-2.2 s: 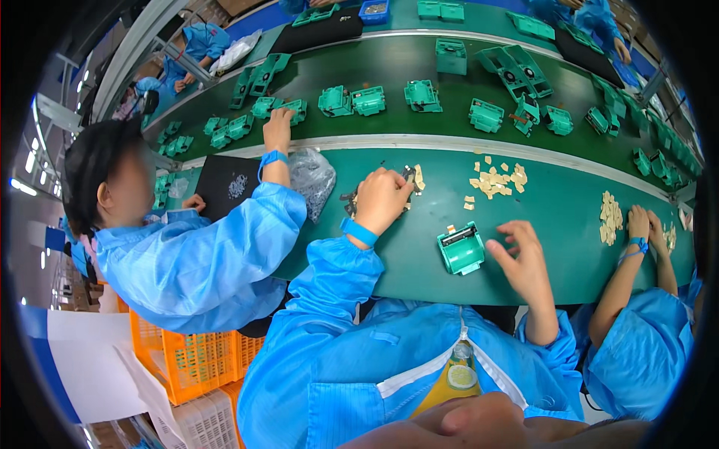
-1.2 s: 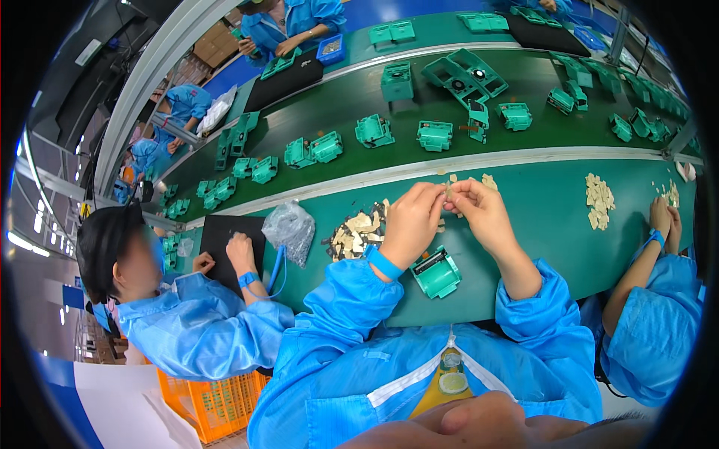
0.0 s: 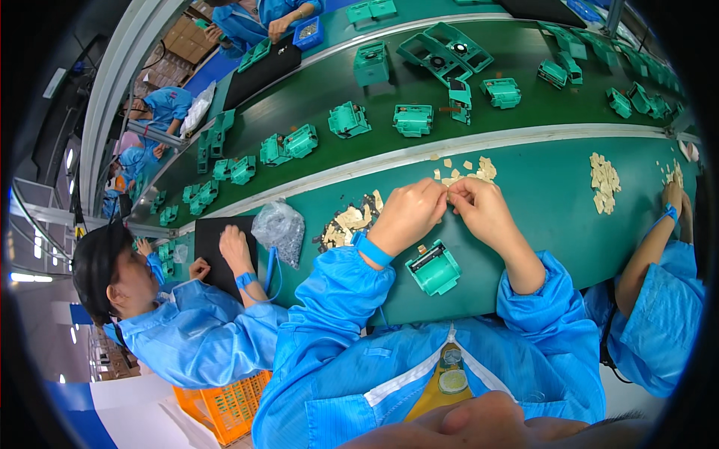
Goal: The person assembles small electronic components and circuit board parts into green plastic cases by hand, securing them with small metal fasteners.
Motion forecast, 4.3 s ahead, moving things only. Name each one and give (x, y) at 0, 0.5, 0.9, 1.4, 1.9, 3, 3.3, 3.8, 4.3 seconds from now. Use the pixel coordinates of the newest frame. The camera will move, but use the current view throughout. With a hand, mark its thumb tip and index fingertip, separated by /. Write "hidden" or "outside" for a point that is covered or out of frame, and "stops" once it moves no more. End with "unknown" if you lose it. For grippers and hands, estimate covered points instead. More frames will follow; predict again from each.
small black flexible circuit strip: (447, 191) (454, 193) (459, 193) (468, 180) (466, 185) (475, 190) (478, 190) (480, 187) (484, 185)
left hand: (441, 198)/(442, 192) (449, 198)/(449, 193) (454, 199)/(453, 194) (447, 184)/(444, 178) (462, 189)/(460, 185) (470, 195)/(469, 189) (473, 193)/(472, 187) (476, 192)/(474, 185) (480, 192)/(478, 185)
right hand: (453, 196)/(452, 196) (461, 196)/(459, 194) (465, 197)/(463, 196) (476, 183)/(471, 180) (474, 187)/(476, 180) (480, 193)/(479, 189) (483, 192)/(482, 189) (485, 191)/(485, 188) (489, 185)/(489, 184)

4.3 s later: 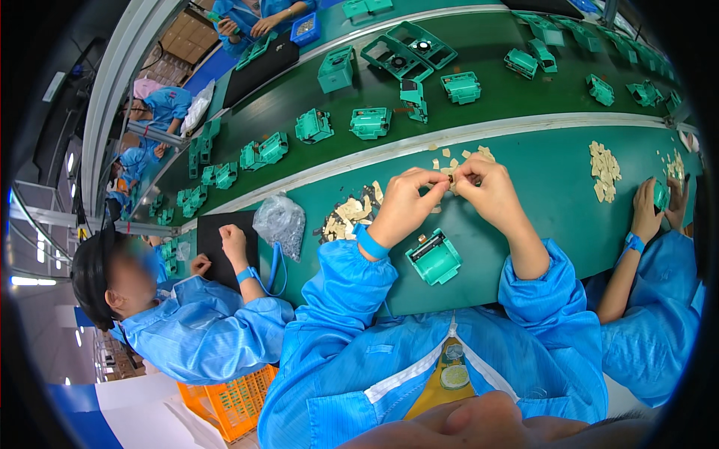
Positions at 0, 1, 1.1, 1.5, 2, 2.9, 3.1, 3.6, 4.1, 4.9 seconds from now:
green plastic case: (434, 258) (434, 258) (434, 258) (447, 244) (421, 247) stops
green plastic case: (461, 88) (461, 88) (461, 88) (450, 94) (503, 247) (498, 254) stops
green plastic case: (413, 100) (413, 100) (413, 100) (423, 117) (466, 108) stops
small black flexible circuit strip: (452, 180) hidden hidden hidden (470, 168) (530, 268) (526, 270) (521, 271) stops
left hand: (445, 187)/(445, 180) (428, 202)/(419, 191) (445, 231)/(432, 206) (441, 274)/(445, 236) (487, 275)/(496, 242) (500, 279)/(499, 231) stops
right hand: (457, 180)/(458, 179) (423, 119)/(436, 131) (412, 95)/(431, 84) (442, 102)/(453, 76) (495, 218)/(480, 172) (522, 275)/(529, 274) (520, 276)/(530, 275) stops

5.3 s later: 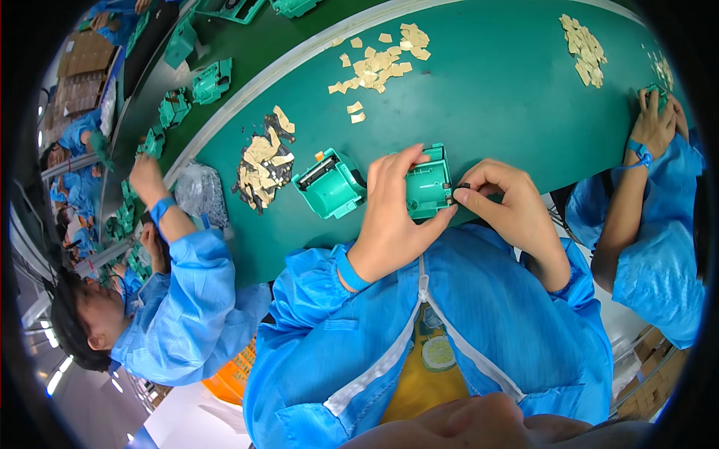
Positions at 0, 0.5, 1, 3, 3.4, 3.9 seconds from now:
small black flexible circuit strip: (461, 187) (448, 200) (444, 202) (438, 208) stops
left hand: (443, 209)/(421, 145) (436, 216)/(407, 157) (435, 219)/(404, 159) (426, 226)/(408, 172) stops
right hand: (461, 193)/(470, 194) (462, 195)/(470, 189) (456, 201)/(461, 201) (449, 214)/(459, 215) stops

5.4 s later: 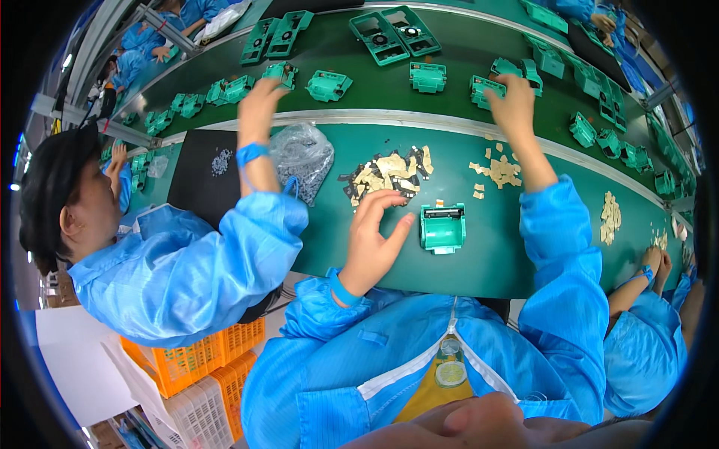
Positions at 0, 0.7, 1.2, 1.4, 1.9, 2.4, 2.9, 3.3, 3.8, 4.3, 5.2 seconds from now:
small black flexible circuit strip: hidden (414, 155) (415, 154) (411, 156) (432, 151) (502, 174) (513, 172) (512, 174) (513, 179) stops
left hand: (409, 220)/(402, 203) (411, 207)/(406, 193) (416, 162)/(411, 152) (407, 161)/(401, 153) (404, 161)/(399, 153) (498, 175)/(494, 167) (512, 176)/(512, 170) (506, 179)/(509, 173) (505, 182)/(508, 178) (493, 168)/(491, 165) (509, 182)/(507, 176)
right hand: (490, 89)/(501, 76) (418, 152)/(421, 150) (424, 151)/(416, 146) (429, 148)/(426, 145) (438, 146)/(437, 144) (495, 182)/(501, 171) (513, 178)/(508, 169) (509, 182)/(510, 174) (516, 186)/(521, 173) (522, 180)/(519, 175) (522, 183)/(525, 178)

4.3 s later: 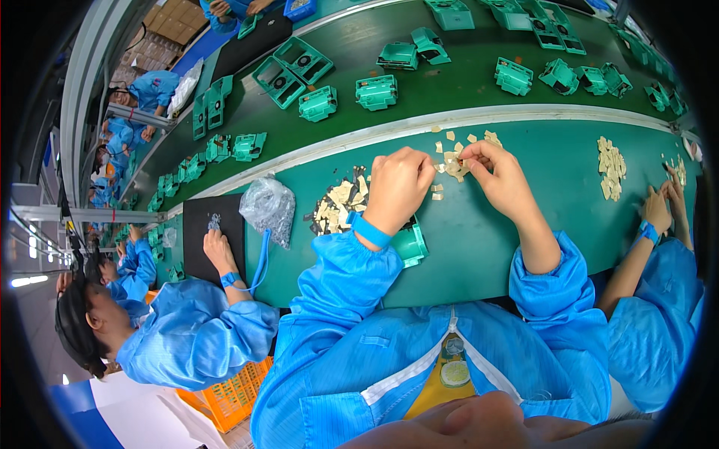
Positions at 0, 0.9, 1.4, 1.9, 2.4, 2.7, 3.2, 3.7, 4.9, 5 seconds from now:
green plastic case: (410, 244) (410, 244) (410, 244) (410, 244) (410, 244) (410, 244) (410, 244) (410, 244) (481, 240) (482, 242)
small black flexible circuit strip: (458, 161) (459, 163) (463, 169) (471, 169) (475, 164) (474, 161) (475, 183) (496, 173) (523, 250) (518, 259)
left hand: (426, 163)/(424, 160) (449, 172)/(448, 166) (456, 176)/(455, 173) (463, 176)/(461, 171) (473, 173)/(469, 167) (472, 168)/(467, 160) (466, 186)/(466, 186) (461, 249)/(455, 200) (481, 269)/(490, 222) (486, 279)/(488, 222)
right hand: (469, 162)/(465, 157) (465, 167)/(468, 161) (469, 175)/(471, 172) (477, 169)/(478, 168) (480, 164)/(478, 164) (495, 148)/(493, 145) (481, 161)/(487, 185) (497, 168)/(498, 179) (528, 246)/(531, 248) (521, 256)/(526, 257)

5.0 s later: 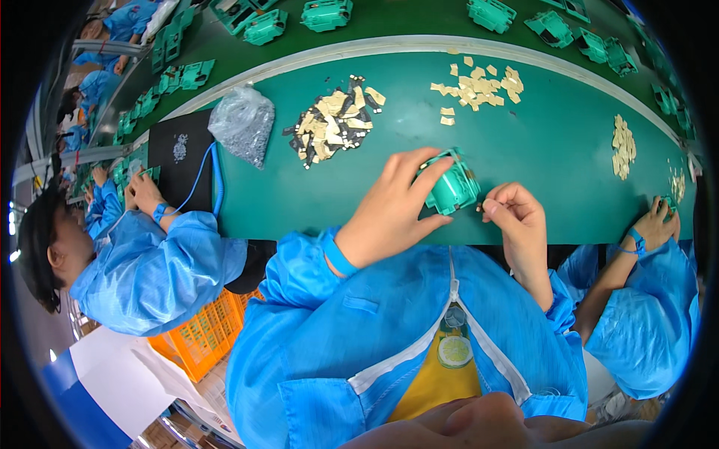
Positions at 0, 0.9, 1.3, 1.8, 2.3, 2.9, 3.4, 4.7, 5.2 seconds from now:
green plastic case: (449, 183) (448, 200) (447, 201) (444, 198) (443, 197) (443, 198) (440, 200) (428, 206) (432, 205)
small black flexible circuit strip: (483, 208) (480, 219) (477, 221) (472, 219) (471, 218) (469, 218) (459, 219) (436, 227) (439, 223)
left hand: (443, 223)/(452, 158) (450, 230)/(456, 162) (445, 227)/(456, 165) (444, 224)/(452, 164) (442, 222)/(450, 165) (442, 221)/(451, 167) (440, 228)/(444, 162) (418, 237)/(423, 186) (423, 235)/(421, 182)
right hand: (487, 205)/(493, 207) (472, 226)/(485, 222) (467, 230)/(479, 223) (463, 226)/(476, 220) (461, 224)/(474, 219) (461, 222)/(472, 219) (461, 220)/(471, 224) (440, 232)/(444, 235) (446, 224)/(459, 211)

